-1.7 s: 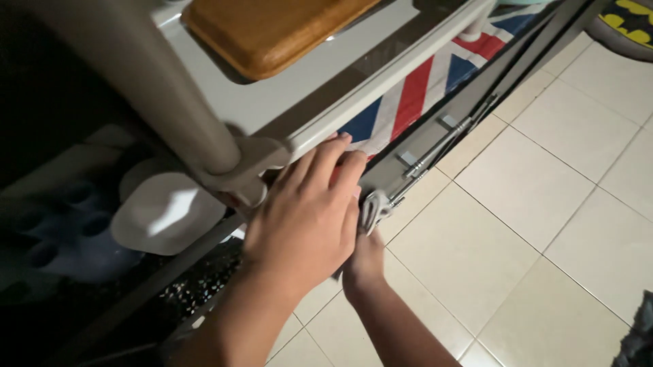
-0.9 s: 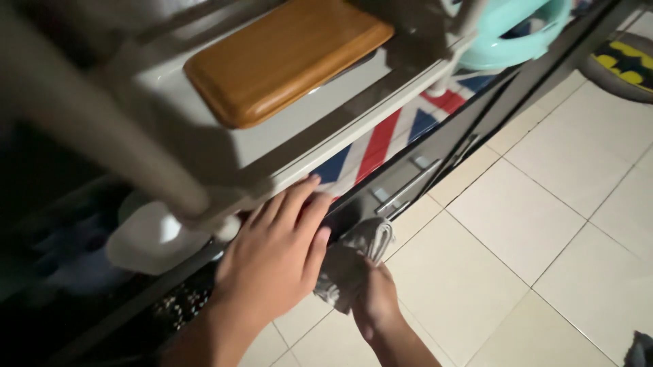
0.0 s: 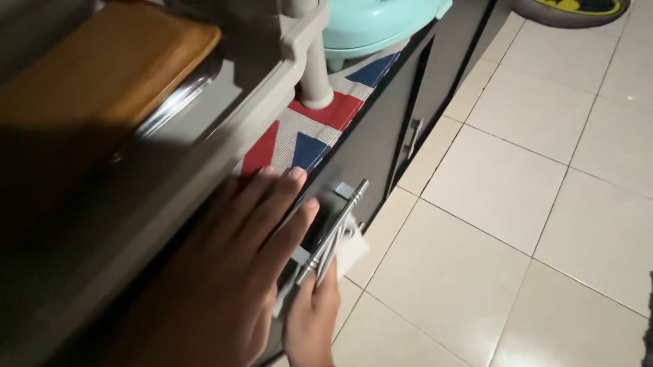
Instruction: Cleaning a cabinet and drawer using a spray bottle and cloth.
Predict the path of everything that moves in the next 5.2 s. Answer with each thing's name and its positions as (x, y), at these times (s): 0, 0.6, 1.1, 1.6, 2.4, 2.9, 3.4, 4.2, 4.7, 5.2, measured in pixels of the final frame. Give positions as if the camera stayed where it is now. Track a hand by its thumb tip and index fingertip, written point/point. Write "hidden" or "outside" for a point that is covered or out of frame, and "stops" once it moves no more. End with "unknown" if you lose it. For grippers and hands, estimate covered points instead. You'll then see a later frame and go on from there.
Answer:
folded white cloth: (335, 250) (340, 243) (322, 252) (305, 282) (371, 228) (433, 274) (468, 327) outside (437, 293) outside
dark drawer with white interior and metal handle: (321, 224) (321, 224) (321, 224) (321, 224) (331, 221) (368, 233) (347, 292) (350, 273) stops
left hand: (282, 273)/(307, 207) (280, 244)/(299, 185) (266, 236)/(278, 192) (240, 253)/(277, 210) (288, 241)/(280, 177) (297, 315)/(291, 254) outside/(326, 366) outside outside outside
right hand: (322, 258)/(328, 233) (336, 244)/(328, 240) (275, 283)/(277, 274) (267, 329)/(260, 312) (353, 223)/(342, 221) (426, 267)/(414, 261) (466, 313)/(454, 305) outside (456, 346)/(454, 305) outside

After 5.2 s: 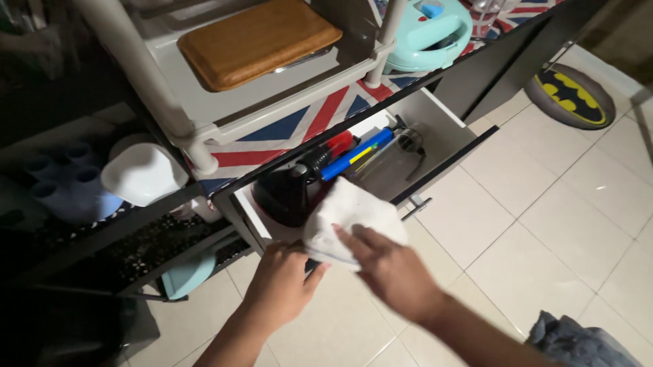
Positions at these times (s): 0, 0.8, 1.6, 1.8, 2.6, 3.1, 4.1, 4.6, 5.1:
folded white cloth: (353, 224) (439, 168) (452, 161) (457, 159) (477, 143) (487, 132) (454, 136) (442, 126) (487, 103)
left hand: (328, 266)/(317, 261) (350, 248)/(334, 246) (369, 228)/(348, 232) (373, 226)/(358, 224) (413, 215)/(430, 167) (416, 215)/(428, 171) (469, 170)/(466, 137) (464, 174)/(466, 142) (474, 159)/(467, 135)
right hand: (358, 275)/(340, 227) (433, 199)/(415, 163) (464, 186)/(429, 157) (461, 181)/(428, 153) (480, 172)/(456, 137) (497, 158)/(471, 121) (451, 127)/(437, 136) (447, 118)/(436, 123) (504, 84)/(480, 98)

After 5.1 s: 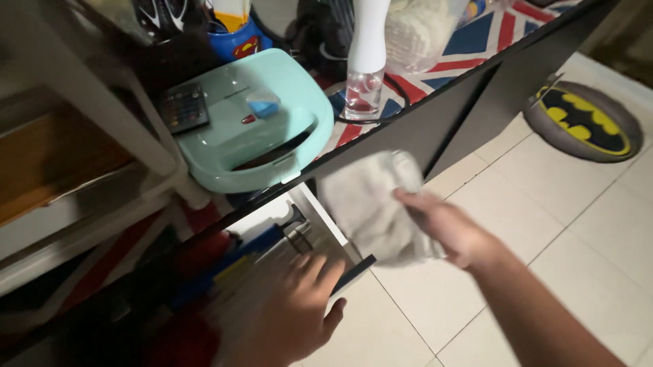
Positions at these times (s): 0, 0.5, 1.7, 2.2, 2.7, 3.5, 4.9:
folded white cloth: (377, 209) (319, 296) outside outside outside outside outside
left hand: (342, 304)/(341, 263) outside outside outside outside outside outside
right hand: (395, 187)/(374, 199) (313, 343)/(290, 294) outside outside outside outside outside

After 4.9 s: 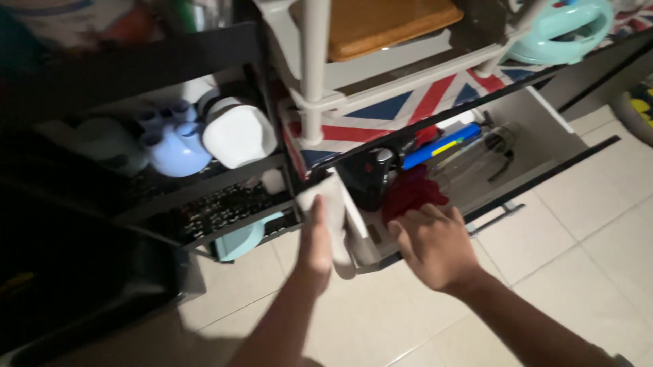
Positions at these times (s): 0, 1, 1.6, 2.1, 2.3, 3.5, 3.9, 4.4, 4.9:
folded white cloth: (331, 219) (336, 228) (339, 249) (340, 251) (334, 222) (331, 247) (347, 256) (339, 253) (336, 234)
left hand: (317, 200)/(341, 199) (322, 213)/(341, 222) (336, 234)/(349, 255) (334, 230)/(345, 239) (328, 200)/(340, 205) (317, 220)/(345, 243) (342, 251)/(359, 266) (330, 232)/(347, 259) (330, 217)/(348, 217)

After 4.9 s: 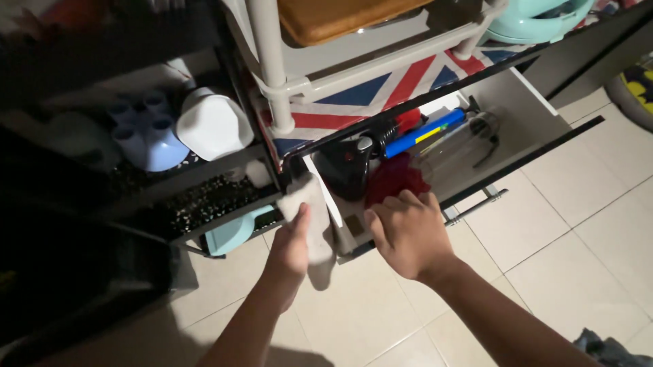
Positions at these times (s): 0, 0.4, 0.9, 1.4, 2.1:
folded white cloth: (310, 226) (315, 214) (307, 247) outside outside
left hand: (302, 208)/(323, 209) (306, 202)/(321, 210) (286, 232)/(305, 242) outside/(565, 25) outside
right hand: (373, 219)/(377, 220) (371, 217)/(377, 219) (477, 248)/(472, 239) outside outside

